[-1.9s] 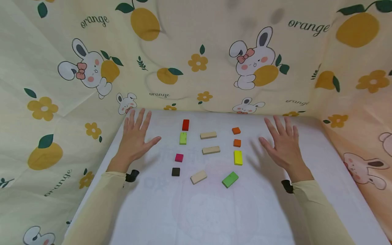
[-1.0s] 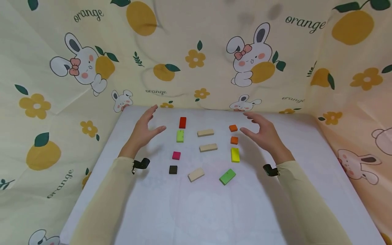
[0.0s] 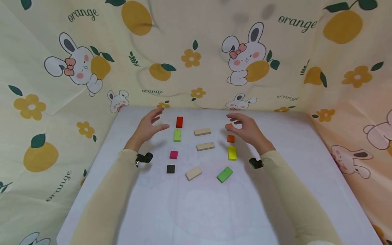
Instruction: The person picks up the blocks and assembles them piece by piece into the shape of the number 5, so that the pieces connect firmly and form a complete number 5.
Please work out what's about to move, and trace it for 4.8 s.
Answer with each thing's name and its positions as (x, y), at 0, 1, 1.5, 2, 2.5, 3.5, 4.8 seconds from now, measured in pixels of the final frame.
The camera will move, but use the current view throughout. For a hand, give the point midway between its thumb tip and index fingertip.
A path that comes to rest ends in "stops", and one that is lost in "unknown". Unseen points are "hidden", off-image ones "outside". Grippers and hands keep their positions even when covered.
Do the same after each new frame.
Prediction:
red rectangular block: (179, 122) (179, 122) (179, 122) (179, 122) (179, 122) (180, 121) (194, 118)
plain wooden long block: (202, 131) (202, 131) (202, 131) (202, 131) (202, 131) (203, 131) (209, 121)
left hand: (170, 116) (177, 116) (178, 118) (182, 119) (184, 120) (184, 120) (198, 118)
right hand: (230, 122) (223, 125) (220, 125) (217, 125) (213, 128) (211, 130) (217, 121)

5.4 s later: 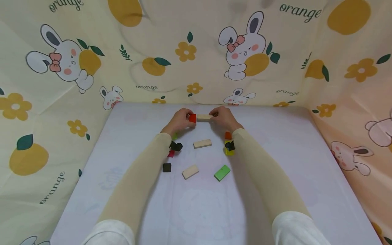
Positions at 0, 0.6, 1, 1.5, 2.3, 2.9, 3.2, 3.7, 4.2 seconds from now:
small orange square block: (227, 123) (227, 123) (227, 123) (227, 123) (227, 123) (227, 123) (224, 122) (220, 119) (217, 118)
left hand: (198, 119) (199, 120) (199, 120) (199, 114) (207, 121) stops
right hand: (214, 118) (213, 118) (213, 118) (216, 112) (229, 120) (230, 123) (228, 122) (223, 119) (220, 118)

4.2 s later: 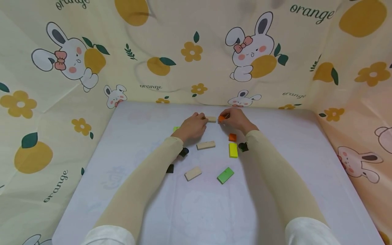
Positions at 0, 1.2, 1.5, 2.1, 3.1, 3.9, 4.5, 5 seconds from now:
left hand: (210, 124) (210, 125) (210, 123) (212, 114) (187, 127) (181, 132) stops
right hand: (224, 119) (221, 120) (221, 121) (224, 117) (207, 120) stops

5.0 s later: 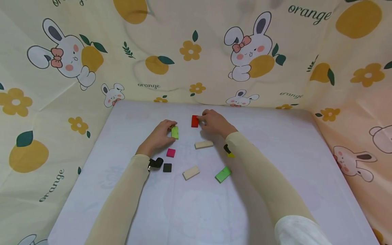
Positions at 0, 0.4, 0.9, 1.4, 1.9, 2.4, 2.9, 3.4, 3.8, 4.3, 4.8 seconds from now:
light green rectangular block: (175, 133) (176, 132) (180, 132) (186, 132) (190, 131) (193, 131) stops
left hand: (180, 131) (181, 131) (185, 131) (192, 131) (196, 131) (199, 131) (200, 131) (200, 131) (198, 132) stops

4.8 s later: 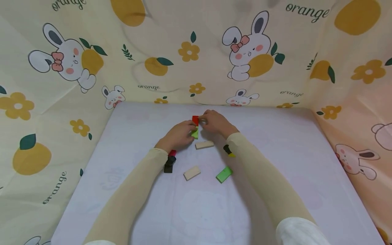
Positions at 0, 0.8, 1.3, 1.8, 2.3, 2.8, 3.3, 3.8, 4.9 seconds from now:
plain wooden long block: (205, 144) (205, 144) (205, 144) (205, 144) (204, 144) (205, 142) (206, 135) stops
right hand: (205, 122) (211, 121) (209, 136) (208, 143) (208, 144) (209, 141) (211, 136) stops

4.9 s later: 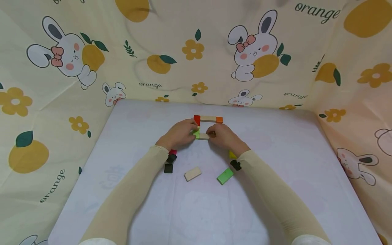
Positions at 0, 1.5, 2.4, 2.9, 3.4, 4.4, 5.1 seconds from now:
small orange square block: (234, 137) (234, 137) (233, 137) (232, 137) (230, 135) (223, 136) (219, 137)
left hand: (200, 134) (210, 143) (212, 146) stops
right hand: (212, 137) (235, 130) (236, 137) (235, 138) (233, 136) (225, 137) (222, 138)

